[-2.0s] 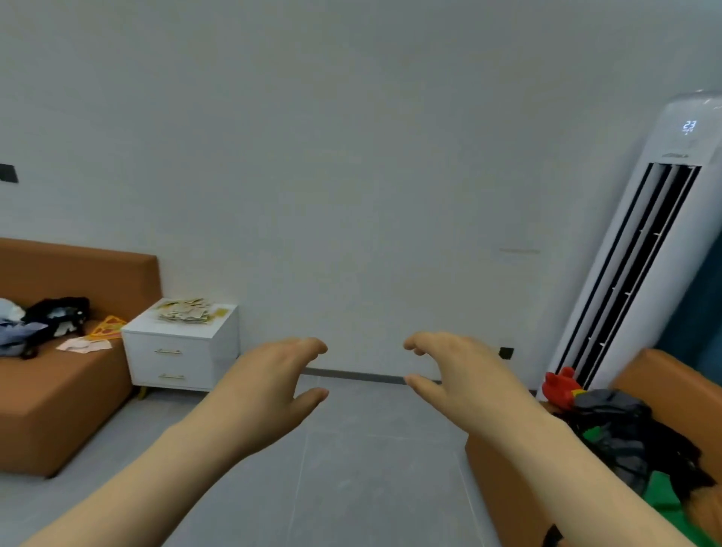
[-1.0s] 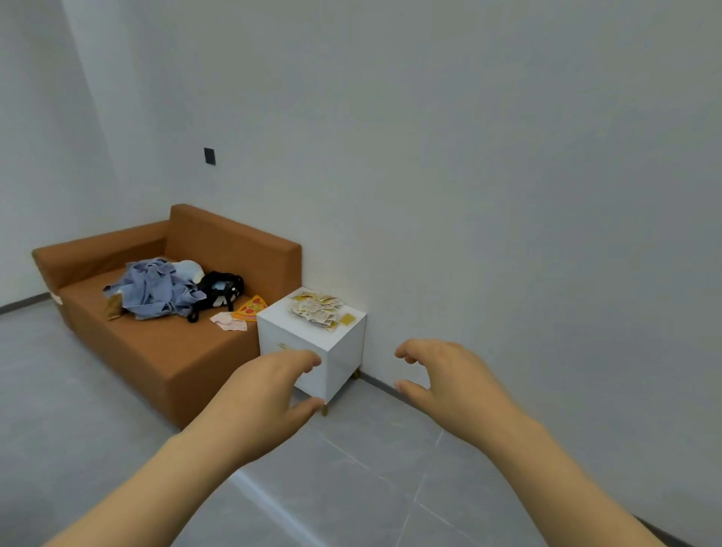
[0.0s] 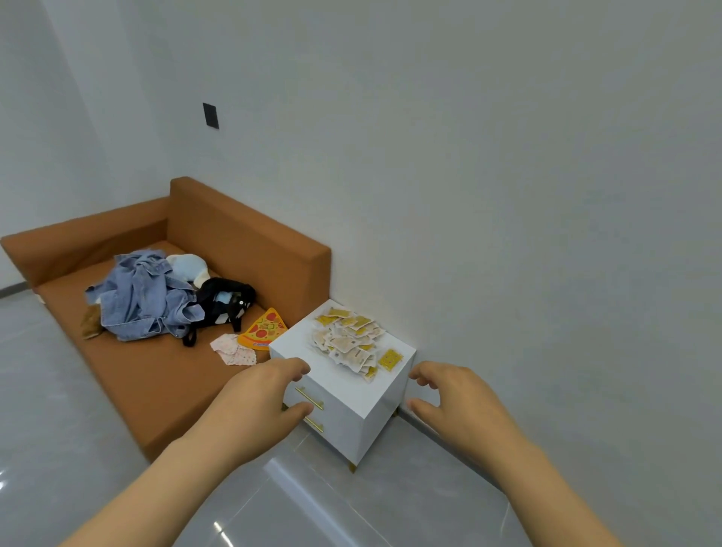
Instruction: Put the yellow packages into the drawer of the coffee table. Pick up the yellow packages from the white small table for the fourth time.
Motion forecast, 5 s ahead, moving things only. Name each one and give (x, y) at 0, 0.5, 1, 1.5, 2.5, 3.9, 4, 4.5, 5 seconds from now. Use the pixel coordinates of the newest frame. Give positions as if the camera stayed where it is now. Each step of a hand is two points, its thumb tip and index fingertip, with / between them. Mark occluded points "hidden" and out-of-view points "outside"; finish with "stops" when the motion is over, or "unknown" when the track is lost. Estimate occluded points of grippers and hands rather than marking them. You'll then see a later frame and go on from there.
left hand: (316, 396)/(318, 356) (319, 321)/(318, 305) (300, 281)/(303, 274) (318, 275)/(317, 271) (335, 309)/(323, 307) (347, 317)/(325, 310) (347, 316)/(324, 311) (344, 307)/(332, 318) (338, 302)/(339, 305)
right hand: (410, 397)/(406, 369) (384, 320)/(383, 309) (355, 291)/(358, 287) (368, 287)/(374, 288) (361, 316)/(378, 325) (362, 319)/(367, 318) stops

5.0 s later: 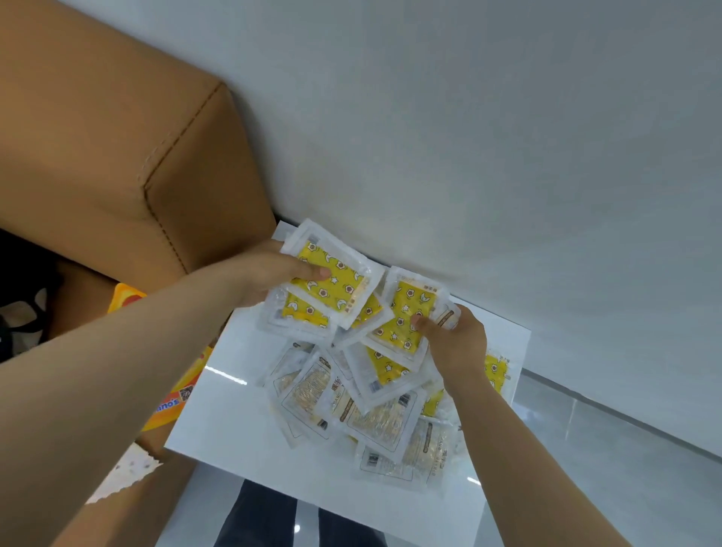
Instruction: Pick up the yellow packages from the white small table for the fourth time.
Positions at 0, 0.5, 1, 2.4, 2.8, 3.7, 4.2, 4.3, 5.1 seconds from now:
bunch of yellow packages: (325, 282) (357, 312) (332, 324) hidden hidden hidden hidden hidden hidden
bunch of yellow packages: (410, 316) (413, 330) (460, 340) hidden hidden hidden hidden hidden hidden
left hand: (329, 283)/(328, 275) (362, 297)/(339, 287) (338, 309)/(316, 294) unknown
right hand: (415, 312)/(428, 310) (414, 327)/(427, 315) (470, 340)/(487, 318) unknown

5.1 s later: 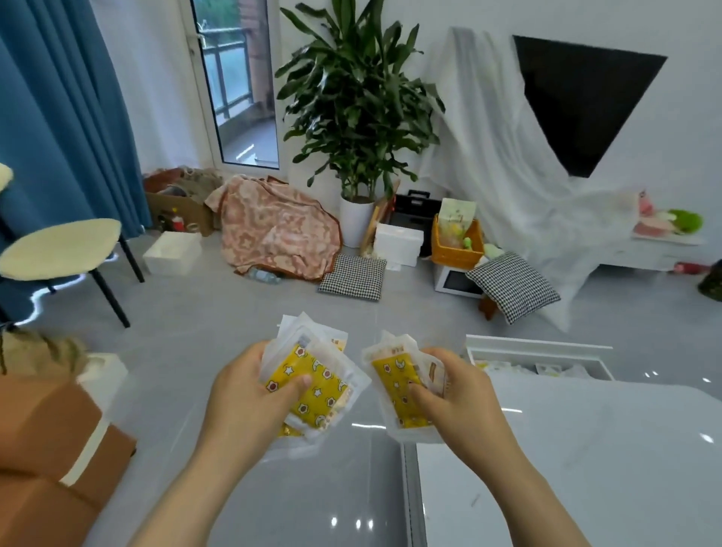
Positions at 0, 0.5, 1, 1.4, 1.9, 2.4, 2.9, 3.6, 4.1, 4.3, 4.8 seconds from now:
bunch of yellow packages: (309, 386) (360, 288) (389, 245) (395, 217) (436, 210) (475, 204) (511, 200) (578, 228) (607, 264) (616, 281) (613, 331)
bunch of yellow packages: (404, 387) (424, 341) (436, 310) (431, 281) (457, 277) (489, 269) (504, 267) (545, 295) (559, 303) (560, 309) (555, 331)
left hand: (307, 379)/(302, 364) (358, 289)/(357, 278) (389, 248)/(391, 238) (396, 221)/(399, 214) (438, 213)/(440, 209) (477, 209)/(479, 203) (514, 205)/(515, 202) (580, 235)/(585, 230) (610, 268)/(615, 270) (619, 285)/(623, 286) (613, 332)/(617, 330)
right hand: (410, 385)/(406, 368) (424, 312)/(427, 306) (438, 279)/(440, 269) (433, 246)/(435, 241) (464, 239)/(469, 241) (499, 234)/(503, 236) (517, 233)/(522, 239) (565, 265)/(567, 267) (584, 277)/(591, 276) (587, 284)/(590, 286) (587, 314)/(587, 319)

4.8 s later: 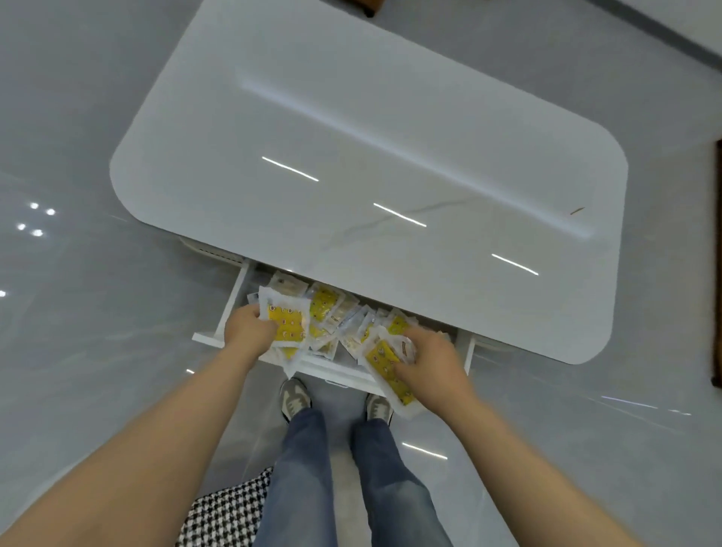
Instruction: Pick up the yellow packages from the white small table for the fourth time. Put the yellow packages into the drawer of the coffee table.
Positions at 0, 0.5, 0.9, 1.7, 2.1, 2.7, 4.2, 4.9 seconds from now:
bunch of yellow packages: (285, 324) (292, 302) (292, 302) (292, 302) hidden hidden hidden hidden
bunch of yellow packages: (390, 368) (369, 363) (345, 336) (347, 340) (347, 340) hidden hidden hidden
left hand: (272, 327)/(277, 323) (266, 328)/(262, 317) (254, 345)/(252, 329) (314, 341)/(315, 320) (658, 433)/(657, 348) unknown
right hand: (393, 357)/(393, 347) (370, 354)/(372, 347) (356, 335)/(354, 313) (424, 360)/(426, 320) outside unknown

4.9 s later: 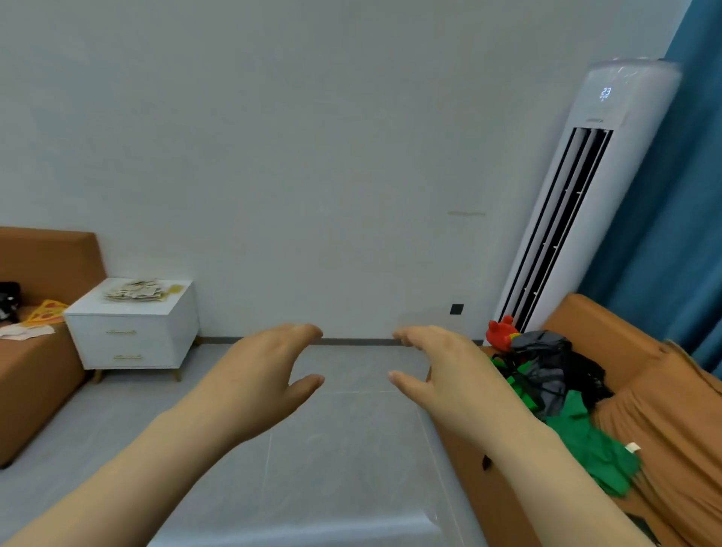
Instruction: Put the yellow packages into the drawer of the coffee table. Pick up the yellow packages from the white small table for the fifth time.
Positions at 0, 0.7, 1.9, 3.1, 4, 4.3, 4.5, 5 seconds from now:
left hand: (332, 364)/(332, 319) (304, 265)/(297, 247) (139, 225)/(132, 217) (89, 226)/(88, 225) (118, 247)/(113, 250) (125, 261)/(120, 263) (129, 270)/(121, 273) (135, 283)/(121, 284)
right hand: (388, 365)/(389, 321) (334, 254)/(328, 236) (182, 223)/(179, 215) (133, 226)/(136, 225) (151, 247)/(157, 250) (149, 263)/(158, 267) (148, 273)/(158, 276) (142, 285)/(152, 287)

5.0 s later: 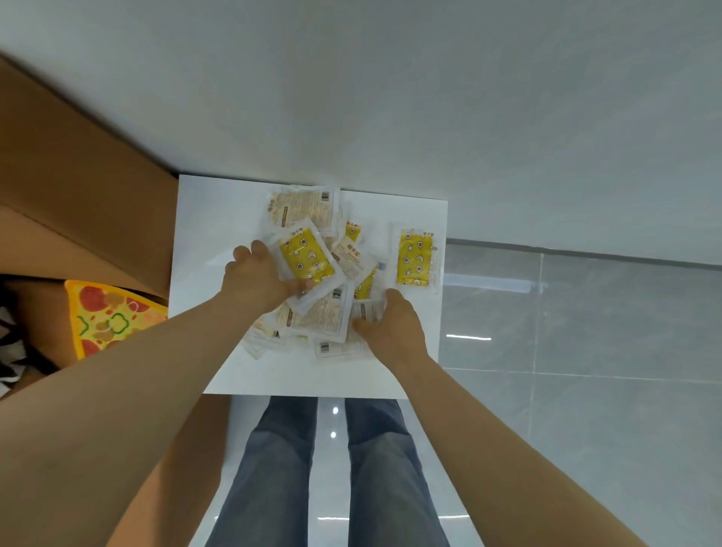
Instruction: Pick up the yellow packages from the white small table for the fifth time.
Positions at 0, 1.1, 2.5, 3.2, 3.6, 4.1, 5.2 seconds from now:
bunch of yellow packages: (305, 259) (266, 258) (227, 295) (189, 336) outside hidden hidden
bunch of yellow and beige packages: (361, 309) (370, 300) (377, 348) (379, 365) (364, 374) hidden hidden
left hand: (313, 282)/(259, 255) (264, 275)/(251, 261) (217, 324)/(178, 323) (179, 374)/(136, 365) outside unknown
right hand: (351, 318)/(373, 301) (379, 301)/(385, 300) (389, 342)/(407, 330) (392, 351)/(412, 338) (399, 344)/(458, 332) unknown

